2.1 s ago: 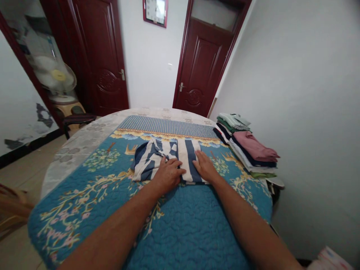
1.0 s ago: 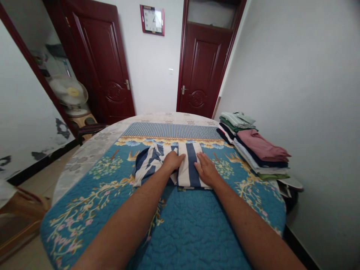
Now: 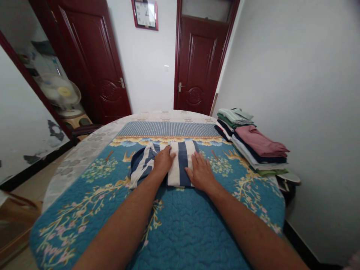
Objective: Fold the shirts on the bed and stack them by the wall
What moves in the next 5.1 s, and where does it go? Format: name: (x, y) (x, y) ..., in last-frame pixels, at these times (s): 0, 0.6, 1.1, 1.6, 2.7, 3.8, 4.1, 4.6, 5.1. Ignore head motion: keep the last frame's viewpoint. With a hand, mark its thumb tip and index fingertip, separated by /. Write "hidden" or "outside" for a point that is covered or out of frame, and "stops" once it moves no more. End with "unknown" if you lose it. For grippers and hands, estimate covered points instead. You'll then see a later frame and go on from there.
blue and white striped polo shirt: (168, 162) (168, 162) (167, 162) (167, 163) (166, 162) (167, 165) (165, 163) (148, 167) (148, 165)
left hand: (173, 153)/(171, 148) (184, 169)/(180, 156) (180, 166)/(175, 154) (180, 167)/(174, 154) (180, 166)/(173, 154) (137, 161)/(135, 157) (138, 162)/(138, 159) (132, 156)/(137, 161) (140, 160)/(139, 164)
right hand: (187, 167)/(191, 155) (201, 161)/(200, 156) (190, 163)/(190, 152) (184, 151)/(189, 146) (192, 163)/(196, 154) (194, 154)/(194, 157) (186, 143)/(186, 144) (136, 145)/(142, 146) (164, 164)/(162, 162)

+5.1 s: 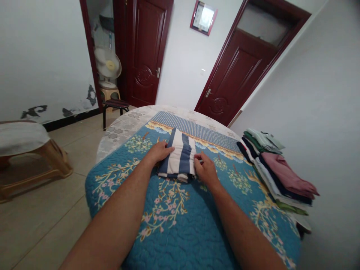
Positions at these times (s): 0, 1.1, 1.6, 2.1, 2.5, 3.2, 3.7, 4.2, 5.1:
blue and white striped polo shirt: (180, 155) (182, 149) (192, 150) (194, 161) (201, 176) (207, 172) (203, 173) (205, 171) (206, 171)
left hand: (174, 148)/(170, 151) (178, 167)/(185, 161) unknown
right hand: (196, 160)/(193, 158) (196, 170)/(194, 156) (208, 160)/(208, 150) (213, 163)/(211, 161) (222, 164)/(218, 158) (208, 155)/(203, 145) (221, 173)/(221, 170) (229, 169)/(227, 168) (231, 169)/(226, 162)

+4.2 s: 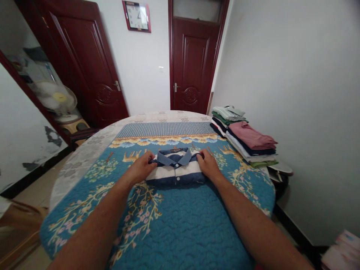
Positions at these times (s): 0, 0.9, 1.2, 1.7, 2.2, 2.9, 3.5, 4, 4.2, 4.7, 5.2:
left hand: (156, 163)/(155, 160) (157, 161)/(158, 151) (157, 161)/(158, 154) (155, 162)/(156, 158) (156, 157)/(156, 160) (157, 154)/(156, 153) (163, 154)/(168, 149) (168, 156)/(167, 157) (168, 155)/(167, 153) (170, 153)/(165, 149) (179, 165)/(169, 149)
right hand: (198, 155)/(198, 155) (199, 155)/(195, 150) (201, 158)/(196, 156) (202, 157)/(201, 153) (198, 154)/(198, 156) (200, 153)/(199, 154) (197, 150)/(192, 144) (192, 153)/(190, 151) (191, 152)/(191, 149) (192, 152)/(193, 148) (185, 165)/(190, 154)

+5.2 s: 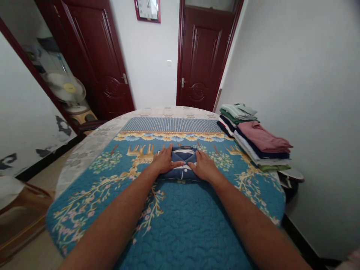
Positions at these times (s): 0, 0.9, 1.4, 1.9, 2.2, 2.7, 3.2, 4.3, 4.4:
left hand: (183, 163)/(173, 145) (185, 175)/(182, 158) (175, 177)/(169, 161) (188, 195)/(189, 171) (187, 196)/(185, 171) (182, 184)/(180, 166) (172, 173)/(163, 162) (155, 151)/(154, 148) (150, 152)/(150, 155)
right hand: (189, 162)/(195, 152) (191, 168)/(193, 157) (191, 170)/(193, 159) (191, 169)/(194, 158) (188, 171)/(191, 160) (188, 171)/(190, 160) (191, 168)/(196, 158) (201, 160)/(202, 153) (210, 157)/(206, 154)

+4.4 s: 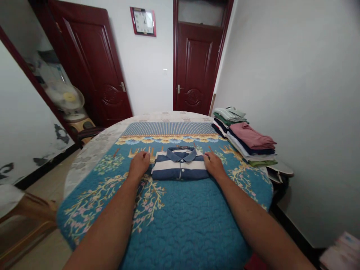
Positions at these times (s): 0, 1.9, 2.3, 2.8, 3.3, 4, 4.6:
blue and white striped polo shirt: (180, 164) (180, 162) (188, 161) (239, 118) (244, 125) (250, 132) (249, 135)
left hand: (150, 153)/(150, 156) (162, 156)/(167, 153) (168, 161)/(171, 157) (170, 159)/(172, 159) (171, 160)/(172, 159) stops
right hand: (205, 156)/(202, 153) (197, 157)/(192, 156) (205, 153)/(202, 150) (249, 111)/(247, 109) unknown

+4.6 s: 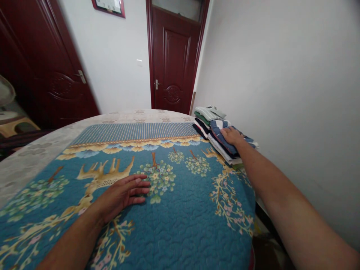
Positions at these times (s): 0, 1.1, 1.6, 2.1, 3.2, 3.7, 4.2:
blue and white striped polo shirt: (229, 137) (229, 137) (231, 136) hidden (146, 166) (142, 171) (157, 163)
left hand: (144, 182)/(146, 177) (143, 183)/(145, 177) (144, 184)/(146, 177) (143, 179)/(146, 174) (147, 186)/(150, 174) (153, 190)/(152, 191) (122, 172)/(121, 165)
right hand: (220, 130)/(222, 130) (238, 154)/(238, 155) (249, 144)/(248, 146) unknown

